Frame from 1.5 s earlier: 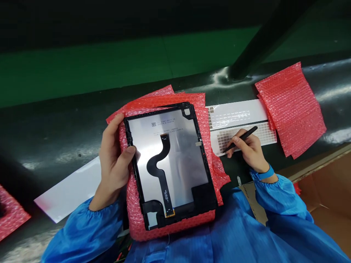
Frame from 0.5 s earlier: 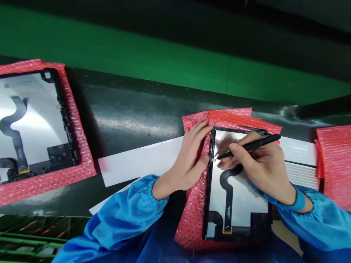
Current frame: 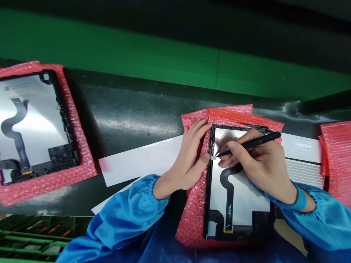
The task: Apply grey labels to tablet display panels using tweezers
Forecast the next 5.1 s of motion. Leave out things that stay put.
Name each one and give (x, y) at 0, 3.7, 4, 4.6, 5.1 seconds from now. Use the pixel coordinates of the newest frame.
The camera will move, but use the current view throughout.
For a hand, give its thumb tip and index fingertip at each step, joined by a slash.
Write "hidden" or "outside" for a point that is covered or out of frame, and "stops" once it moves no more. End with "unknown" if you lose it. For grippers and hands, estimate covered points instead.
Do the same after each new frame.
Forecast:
black tweezers: (249, 145) (303, 131) (324, 137) (300, 142) (294, 152)
tablet display panel: (240, 185) (68, 136) stops
tablet display panel: hidden (246, 174) (246, 174) (232, 168) (233, 166)
pink bubble wrap bag: (231, 187) (77, 143) stops
left hand: (213, 156)/(215, 125) (251, 146)/(253, 145) (253, 132)/(257, 131) (254, 175)/(259, 162) (246, 178)/(259, 167)
right hand: (227, 144)/(233, 151) (300, 126)/(293, 130) (320, 129)/(308, 136) (298, 135)/(287, 143) (288, 146)/(282, 155)

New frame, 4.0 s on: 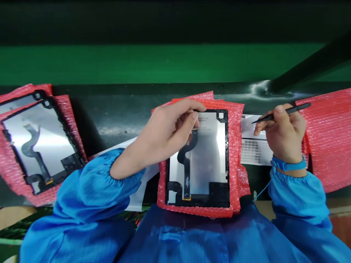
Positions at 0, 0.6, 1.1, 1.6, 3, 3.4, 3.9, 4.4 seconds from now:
black tweezers: (281, 113) (255, 122) (253, 133) (254, 132) (281, 141) (269, 138) (268, 138) (277, 134)
left hand: (197, 118)/(206, 116) (220, 161)/(225, 148) (212, 164)/(223, 152) (213, 164)/(224, 150) (221, 162)/(225, 145) (222, 161)/(226, 143) (223, 162)/(226, 144) (214, 183)/(219, 158)
right hand: (273, 106)/(270, 116) (249, 115)/(248, 125) (244, 127)/(245, 138) (245, 127)/(245, 137) (269, 137)/(270, 142) (258, 135)/(258, 139) (256, 135)/(257, 140) (267, 127)/(267, 138)

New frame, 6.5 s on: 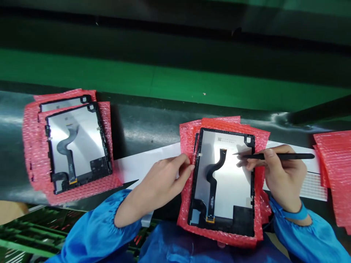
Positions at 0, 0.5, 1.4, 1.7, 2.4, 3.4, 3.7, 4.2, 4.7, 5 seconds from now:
black tweezers: (275, 156) (310, 151) (296, 135) (296, 136) (293, 135) (280, 163) (279, 163) (279, 162) (310, 167) (292, 169)
tablet display panel: (224, 181) (234, 150) (160, 70) stops
tablet display panel with folded cable: hidden (212, 182) (212, 182) (212, 182) (212, 182) (216, 179) (216, 178) (217, 178) stops
pink bubble wrap bag: (224, 184) (231, 155) (171, 77) stops
left hand: (191, 164)/(187, 170) (223, 140)/(210, 123) (263, 119)/(256, 113) (267, 170)/(252, 149) (264, 169)/(249, 148) (246, 192)/(246, 177) (244, 193)/(246, 176) (243, 192)/(246, 175) (242, 191)/(246, 170) (260, 193)/(256, 172)
right hand: (267, 149)/(267, 157) (309, 145)/(297, 152) (286, 131)/(284, 136) (288, 131)/(285, 136) (282, 131)/(282, 136) (269, 157)/(269, 165) (269, 158)/(268, 167) (268, 157)/(268, 166) (300, 161)/(294, 166) (280, 166)/(279, 169)

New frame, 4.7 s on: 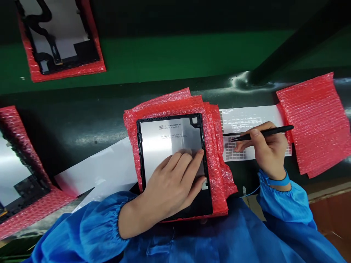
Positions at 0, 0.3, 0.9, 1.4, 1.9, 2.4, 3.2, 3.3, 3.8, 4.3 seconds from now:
black tweezers: (262, 134) (253, 138) (250, 138) (250, 137) (250, 137) (255, 135) (250, 136) (251, 135) (153, 142) (155, 144)
left hand: (201, 175)/(202, 153) (213, 174)/(210, 152) (234, 190)/(220, 155) (235, 192)/(222, 157) (234, 191)/(221, 157) (237, 192)/(223, 157) (237, 193)/(222, 162) (239, 195)/(227, 159) (181, 201)/(179, 164) (181, 204)/(182, 170)
right hand: (251, 129)/(250, 136) (241, 137)/(243, 140) (238, 138)/(240, 140) (239, 135)/(242, 138) (238, 137)/(241, 140) (245, 132)/(246, 137) (239, 134)/(244, 139) (243, 132)/(246, 139) (133, 144)/(151, 149) (141, 146)/(152, 151)

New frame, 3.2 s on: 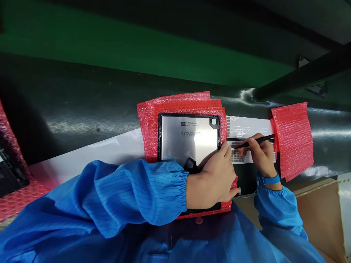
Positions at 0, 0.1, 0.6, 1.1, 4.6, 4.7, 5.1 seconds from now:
black tweezers: (254, 142) (260, 140) (190, 133) (186, 136) (288, 147) (249, 147) (228, 135)
tablet display panel with folded cable: (189, 162) (189, 162) (190, 169) (192, 168) (138, 5) outside outside
pink bubble wrap bag: (191, 159) (191, 159) (191, 159) (191, 159) (144, 15) (137, 9) outside
pink bubble wrap bag: (293, 140) (293, 140) (293, 140) (293, 140) (262, 167) (233, 181) (202, 177)
left hand: (237, 192)/(223, 164) (241, 194)/(230, 161) (191, 198)/(194, 161) (191, 201)/(194, 166) (127, 45)/(105, 19) (120, 39)/(100, 10) (98, 17)/outside
right hand: (248, 139)/(247, 144) (255, 137)/(252, 143) (168, 133)/(180, 140) (169, 137)/(178, 143) (265, 146)/(270, 126) (242, 148)/(246, 124) (208, 140)/(206, 131)

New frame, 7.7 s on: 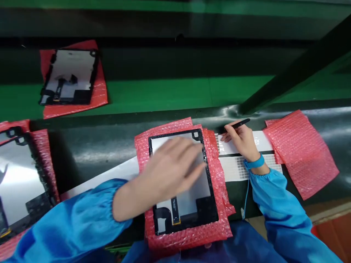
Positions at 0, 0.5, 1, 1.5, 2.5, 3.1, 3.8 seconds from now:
black tweezers: (233, 127) (234, 126) (240, 127) (225, 145) (224, 144) (253, 151) (244, 161)
tablet display panel: (183, 181) (183, 181) (183, 181) (183, 179) (182, 178) (179, 176) (176, 174)
left hand: (198, 155)/(196, 146) (223, 171)/(211, 149) (230, 194)/(225, 169) (208, 191)/(207, 172) (209, 187)/(207, 163) (210, 184)/(205, 160) (235, 213)/(219, 175)
right hand: (225, 126)/(226, 130) (225, 126)/(225, 130) (234, 123)/(232, 130) (218, 143)/(218, 151) (215, 142)/(216, 150) (243, 150)/(243, 154) (233, 161)/(232, 164)

